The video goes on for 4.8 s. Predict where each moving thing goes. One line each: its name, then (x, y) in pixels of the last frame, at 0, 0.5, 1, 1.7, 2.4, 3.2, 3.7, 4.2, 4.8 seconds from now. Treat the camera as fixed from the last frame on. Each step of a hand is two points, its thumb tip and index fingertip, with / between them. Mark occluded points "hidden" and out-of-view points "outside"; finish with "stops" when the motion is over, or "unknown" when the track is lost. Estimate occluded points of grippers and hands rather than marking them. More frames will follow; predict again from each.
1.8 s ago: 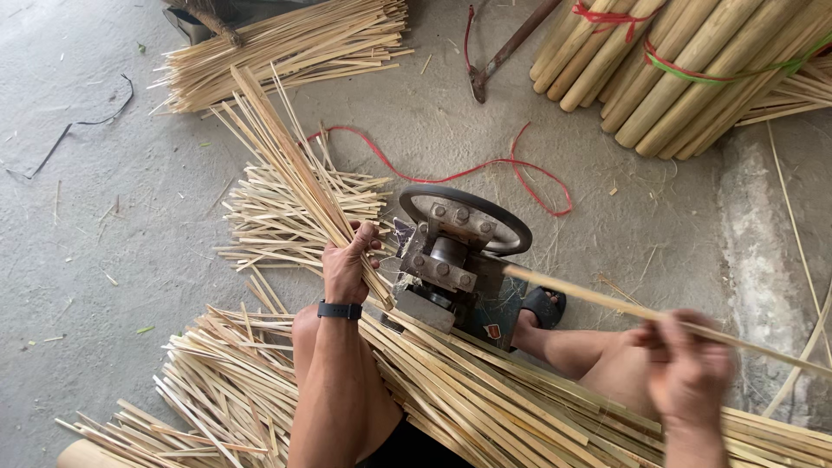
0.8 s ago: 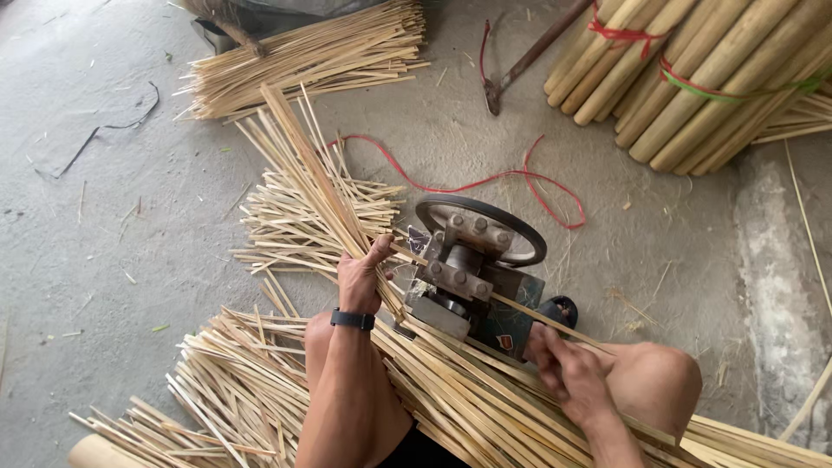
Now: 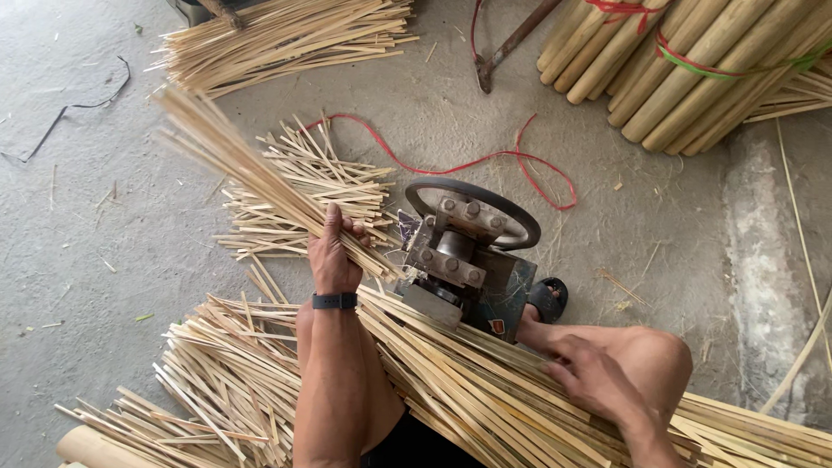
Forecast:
fanned bunch of thin bamboo strips: (266, 185) (270, 177) (309, 179) (300, 168) (280, 173) (299, 169) (260, 190) (299, 176) (277, 176)
flat bamboo strip: hidden (618, 346) (522, 295) (276, 188) hidden hidden hidden hidden hidden
flat bamboo strip: hidden hidden hidden hidden (632, 339) (276, 185) hidden hidden hidden
flat bamboo strip: hidden hidden hidden hidden hidden hidden (607, 340) (513, 297) (264, 180)
left hand: (330, 207)/(337, 216) (336, 207)/(336, 210) (372, 221)/(363, 216) (360, 212)/(362, 209) (349, 214)/(344, 215) (358, 213)/(364, 216) (315, 208)/(325, 220) (362, 222)/(354, 215) (337, 210)/(340, 215)
right hand: (547, 367)/(549, 352) (668, 371)/(664, 361) (585, 333)/(597, 313) (506, 358)/(508, 342) (639, 343)/(639, 336) (523, 364)/(522, 355) (615, 351)/(615, 341) (546, 319)/(548, 307) (616, 366)/(618, 355)

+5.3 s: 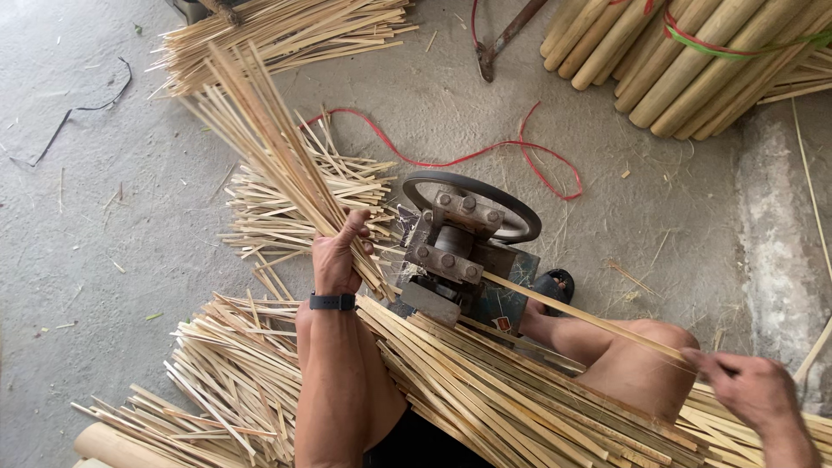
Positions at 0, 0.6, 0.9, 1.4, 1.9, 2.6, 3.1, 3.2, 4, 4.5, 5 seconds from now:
fanned bunch of thin bamboo strips: (293, 172) (301, 174) (295, 169) (261, 187) (299, 171) (299, 167) (271, 187) (270, 187) (304, 174) (306, 176) (280, 178)
flat bamboo strip: (618, 330) (282, 186) (276, 180) hidden hidden hidden hidden hidden hidden hidden hidden
flat bamboo strip: hidden hidden (583, 365) (643, 334) (510, 286) (268, 182) (254, 190) hidden hidden hidden hidden
flat bamboo strip: hidden hidden hidden hidden hidden hidden (635, 334) (633, 334) (544, 298) (405, 241) (253, 183)
left hand: (357, 214)/(348, 208) (360, 210)/(356, 207) (358, 210)/(354, 205) (329, 209)/(328, 205) (358, 212)/(351, 207) (358, 212)/(350, 205) (322, 205)/(331, 214) (319, 202)/(330, 212) (366, 216)/(358, 209) (364, 215)/(360, 211) (336, 208)/(340, 210)
right hand: (693, 359)/(702, 374) (535, 361)/(536, 353) (524, 355)/(521, 354) (721, 370)/(727, 374) (601, 342)/(616, 322) (580, 396)/(576, 380) (702, 374)/(706, 367) (695, 372)/(704, 367) (617, 347)/(633, 335) (587, 350)/(594, 342) (654, 356)/(655, 355)

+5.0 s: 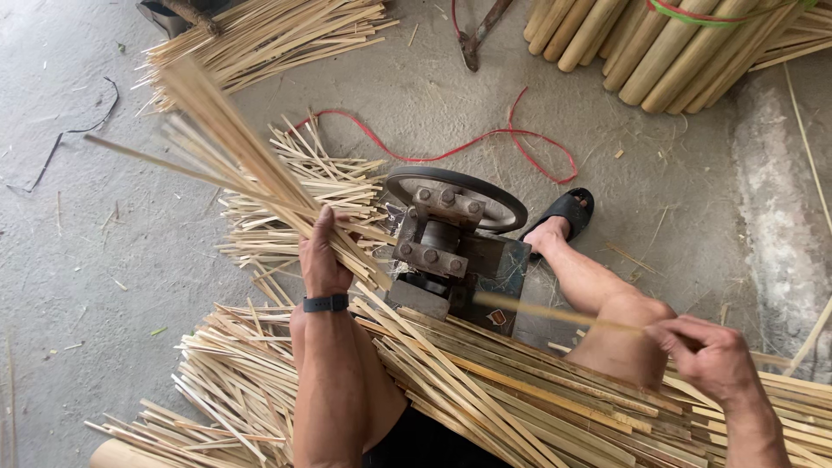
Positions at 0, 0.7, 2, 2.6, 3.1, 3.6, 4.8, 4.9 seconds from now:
fanned bunch of thin bamboo strips: (266, 182) (289, 174) (287, 180) (253, 193) (267, 187) (286, 177) (281, 175) (278, 175)
flat bamboo strip: (624, 328) (295, 202) hidden hidden hidden hidden hidden hidden
brown bamboo strip: hidden hidden (371, 228) (240, 190) hidden hidden hidden hidden
flat bamboo strip: hidden hidden hidden hidden (615, 351) (574, 300) hidden hidden
brown bamboo strip: hidden hidden hidden hidden hidden hidden (490, 271) (402, 239)
left hand: (325, 207)/(329, 210) (344, 210)/(337, 203) (353, 214)/(344, 206) (310, 211)/(322, 217) (337, 214)/(325, 204) (357, 220)/(345, 208) (350, 214)/(348, 210) (348, 212)/(351, 210)
right hand: (652, 334)/(653, 333) (549, 362)/(550, 352) (555, 358)/(558, 349) (603, 344)/(608, 336) (629, 351)/(632, 345) (600, 314)/(600, 308) (583, 319)/(589, 308) (564, 347)/(563, 324)

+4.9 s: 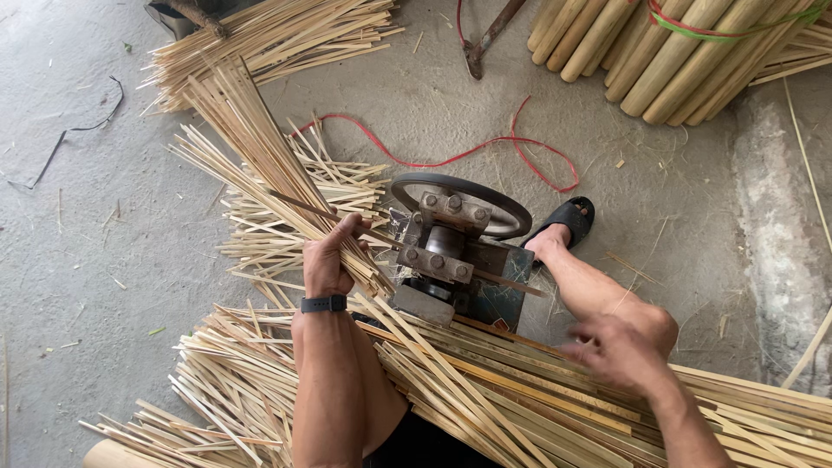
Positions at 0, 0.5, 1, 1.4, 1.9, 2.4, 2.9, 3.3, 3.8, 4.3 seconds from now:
fanned bunch of thin bamboo strips: (283, 179) (256, 205) (278, 183) (272, 172) (268, 186) (281, 171) (253, 201) (284, 183) (250, 195) (259, 199)
brown bamboo strip: hidden (650, 327) (426, 251) (255, 182) hidden hidden hidden hidden hidden hidden
brown bamboo strip: hidden hidden hidden hidden (610, 320) (269, 186) hidden hidden hidden hidden
brown bamboo strip: hidden hidden hidden hidden hidden hidden (640, 328) (500, 280) (241, 187) hidden
flat bamboo strip: hidden hidden hidden hidden hidden hidden hidden hidden (605, 343) (626, 319)
left hand: (352, 217)/(355, 215) (305, 209)/(320, 217) (349, 217)/(347, 215) (336, 210)/(340, 212) (332, 212)/(333, 214) (349, 216)/(350, 213) (308, 213)/(314, 216) (352, 225)/(354, 217) (317, 215)/(321, 214) (321, 219)/(323, 219)
right hand: (566, 356)/(565, 332) (654, 333)/(655, 329) (570, 337)/(581, 320) (579, 357)/(577, 350) (595, 323)/(598, 312) (565, 369)/(566, 360) (628, 334)/(629, 317) (575, 322)/(580, 299) (624, 354)/(628, 344) (689, 333)/(707, 357)

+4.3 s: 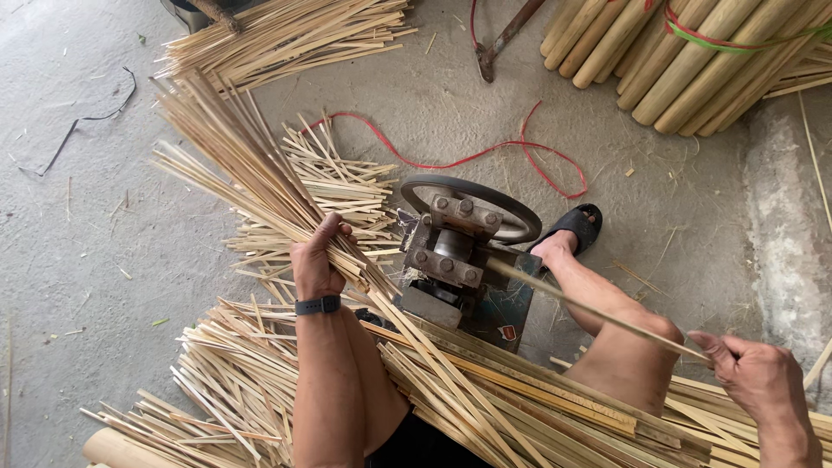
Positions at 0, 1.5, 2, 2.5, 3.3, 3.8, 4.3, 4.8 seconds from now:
fanned bunch of thin bamboo strips: (270, 192) (291, 175) (299, 179) (297, 179) (257, 209) (242, 209) (137, 342) (201, 410)
flat bamboo strip: (630, 326) (714, 311) (614, 336) (636, 332) (419, 249) (267, 213) hidden hidden
left hand: (331, 215)/(333, 215) (359, 225)/(353, 220) (372, 225)/(363, 218) (371, 230)/(366, 218) (321, 222)/(311, 209) (302, 209)/(308, 202) (213, 327)/(200, 330) (239, 341)/(191, 372)
right hand: (694, 343)/(712, 367) (683, 316)/(682, 313) (554, 307)/(553, 310) (606, 310)/(595, 319) (546, 353)/(553, 341) (548, 373)/(554, 373) (545, 365)/(548, 359) (548, 365)/(551, 361)

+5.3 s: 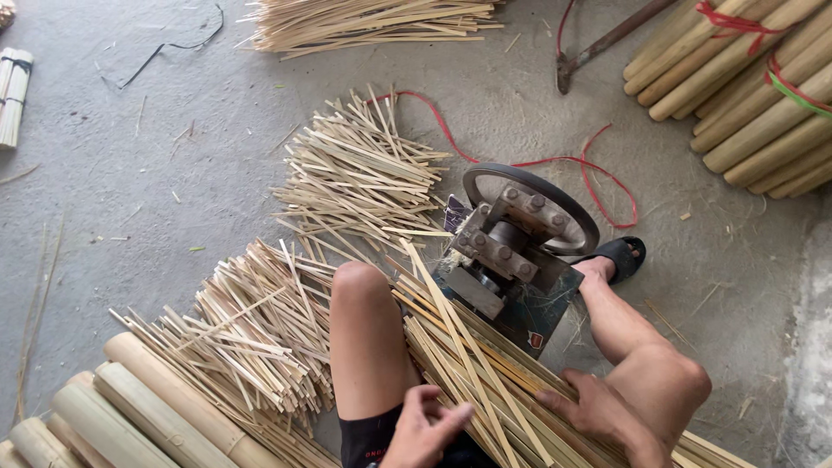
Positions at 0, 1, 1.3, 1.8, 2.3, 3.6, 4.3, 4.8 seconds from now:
large bundle of flat bamboo strips: (507, 390) (610, 446) (650, 434) (764, 442) stops
flat bamboo strip: hidden hidden hidden (605, 388) (637, 371) hidden (401, 226) (377, 231)
left hand: (471, 403)/(443, 385) (517, 384)/(534, 384) (499, 374)/(516, 389) (417, 306)/(400, 288) (426, 279)/(420, 273) (368, 201)/(374, 209) (460, 259)/(456, 254) (430, 265)/(422, 258)
right hand: (539, 392)/(561, 382) (567, 421)/(553, 387) (591, 386)/(587, 361) (703, 433)/(708, 433) (727, 417)/(743, 448) outside (643, 411)/(653, 405) (597, 376)/(605, 369)

